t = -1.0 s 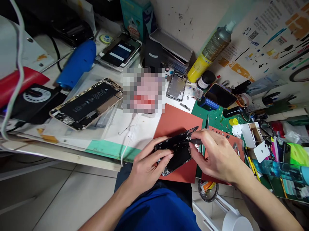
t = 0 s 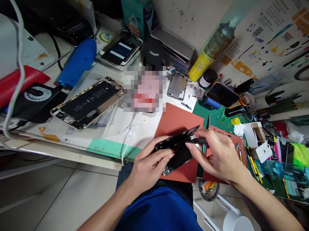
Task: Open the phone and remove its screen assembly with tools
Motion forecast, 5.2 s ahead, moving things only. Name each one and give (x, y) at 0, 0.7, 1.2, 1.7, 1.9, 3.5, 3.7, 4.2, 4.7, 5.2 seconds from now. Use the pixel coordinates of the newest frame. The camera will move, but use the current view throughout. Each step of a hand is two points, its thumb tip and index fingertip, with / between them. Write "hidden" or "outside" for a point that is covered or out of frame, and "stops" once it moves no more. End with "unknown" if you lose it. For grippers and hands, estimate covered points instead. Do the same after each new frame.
opened black phone with hinged screen: (178, 153) (179, 152) (177, 153) (178, 152) (179, 152) (185, 151) (187, 151) (189, 149) stops
dark gray precision screwdriver: (198, 141) (209, 144) (200, 149) (200, 149) (201, 150) (173, 148) (175, 148) (176, 149) (174, 149) (177, 149)
left hand: (168, 153)/(175, 152) (167, 153)/(175, 150) (170, 153)/(176, 150) (170, 154)/(177, 151) (169, 153)/(176, 151) (182, 131)/(182, 133) (203, 110)/(200, 115) (202, 109)/(196, 113) stops
right hand: (194, 144)/(193, 140) (206, 144)/(208, 141) (207, 143)/(209, 143) (206, 143)/(208, 143) (207, 144)/(209, 144) (181, 142)/(181, 143) (180, 143)/(182, 142) (179, 148)/(180, 151) (177, 154)/(179, 150) (179, 153)/(180, 148)

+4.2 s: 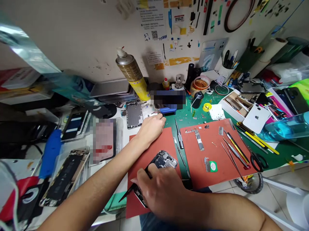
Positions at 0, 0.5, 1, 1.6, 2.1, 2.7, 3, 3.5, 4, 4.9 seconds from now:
opened black phone with hinged screen: (154, 173) (155, 172) (155, 171) (155, 174) (147, 182) (144, 187) (143, 187) (140, 189) (138, 190) (133, 193)
dark gray precision screwdriver: (134, 185) (135, 185) (136, 184) (134, 187) (141, 174) (155, 179) (151, 177) (151, 176) (145, 183) (135, 182)
left hand: (163, 121)/(163, 126) (163, 122)/(163, 126) (164, 123)/(165, 125) (154, 126)/(158, 124) (126, 192)/(135, 176) (122, 193)/(131, 176) (124, 193)/(133, 177) (123, 194)/(133, 180) (122, 195)/(132, 180) (120, 196)/(129, 180)
right hand: (137, 183)/(142, 183) (142, 187)/(142, 182) (141, 186)/(141, 180) (143, 183)/(143, 185) (138, 175)/(138, 161) (157, 178)/(147, 172) (152, 176)/(146, 174) (150, 175)/(146, 171) (146, 183)/(135, 180) (136, 185)/(132, 183)

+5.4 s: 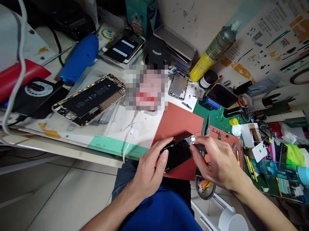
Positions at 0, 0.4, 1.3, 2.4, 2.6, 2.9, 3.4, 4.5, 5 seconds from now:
dark gray precision screwdriver: (199, 147) (211, 149) (211, 156) (203, 155) (193, 153) (193, 153) (194, 151) (208, 151) (200, 154)
left hand: (165, 152)/(173, 140) (170, 155)/(178, 146) (168, 152)/(173, 152) (155, 151)/(157, 149) (153, 149)/(153, 148) (153, 150)/(152, 148) (157, 152)/(160, 148) (169, 153)/(175, 152) (171, 155)/(177, 154)
right hand: (195, 147)/(194, 145) (206, 148)/(211, 145) (207, 154)/(212, 155) (197, 152)/(200, 153) (192, 154)/(190, 155) (193, 155)/(189, 156) (192, 155)/(191, 153) (214, 145)/(218, 147) (208, 148)/(209, 149)

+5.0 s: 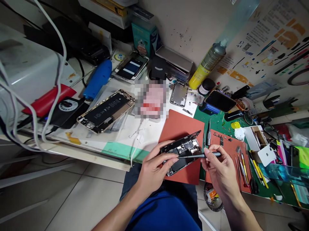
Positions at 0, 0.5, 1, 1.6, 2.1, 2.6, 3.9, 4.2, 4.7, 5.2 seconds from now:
opened black phone with hinged screen: (182, 155) (181, 155) (188, 154) (189, 151) (189, 152) (189, 151) (185, 154) stops
dark gray precision screwdriver: (200, 156) (212, 161) (192, 152) (186, 152) (188, 152) (188, 153) (226, 157) (215, 154) stops
left hand: (173, 157)/(178, 156) (170, 159)/(176, 159) (194, 130)/(193, 131) (200, 115)/(200, 118) (201, 113)/(199, 115) (201, 113)/(200, 115) (168, 150)/(168, 142) (167, 151)/(169, 142) (166, 150)/(170, 142) (166, 149)/(172, 141)
right hand: (207, 150)/(209, 151) (196, 156)/(194, 147) (183, 148)/(181, 149) (176, 155)/(177, 151) (177, 156)/(178, 153) (176, 160)/(178, 154) (220, 157)/(216, 152) (211, 155)/(211, 153) (190, 162)/(185, 158) (187, 158)/(183, 155)

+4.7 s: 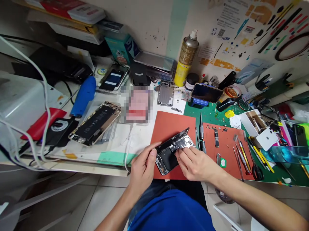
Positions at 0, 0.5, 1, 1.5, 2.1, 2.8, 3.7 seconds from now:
small metal connector cover plate: (174, 148) (174, 147) (177, 156) (182, 132) (186, 109) (181, 115) (187, 119)
right hand: (180, 159)/(177, 156) (178, 156)/(175, 154) (182, 178)/(173, 176) (193, 113)/(194, 118) (193, 111)/(190, 115) (185, 113)/(185, 117) (199, 173)/(193, 167)

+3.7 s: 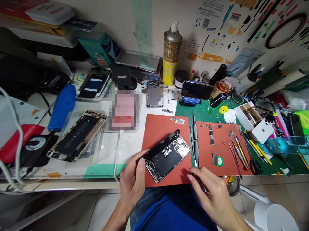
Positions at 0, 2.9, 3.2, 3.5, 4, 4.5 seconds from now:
thin black pry stick: (243, 142) (244, 148) (242, 147) (243, 142) (239, 167) (188, 152)
right hand: (194, 178)/(187, 172) (248, 151)/(247, 154) (242, 149)/(244, 154) (247, 150)/(243, 147) (221, 167)/(215, 159) (179, 155)/(175, 158)

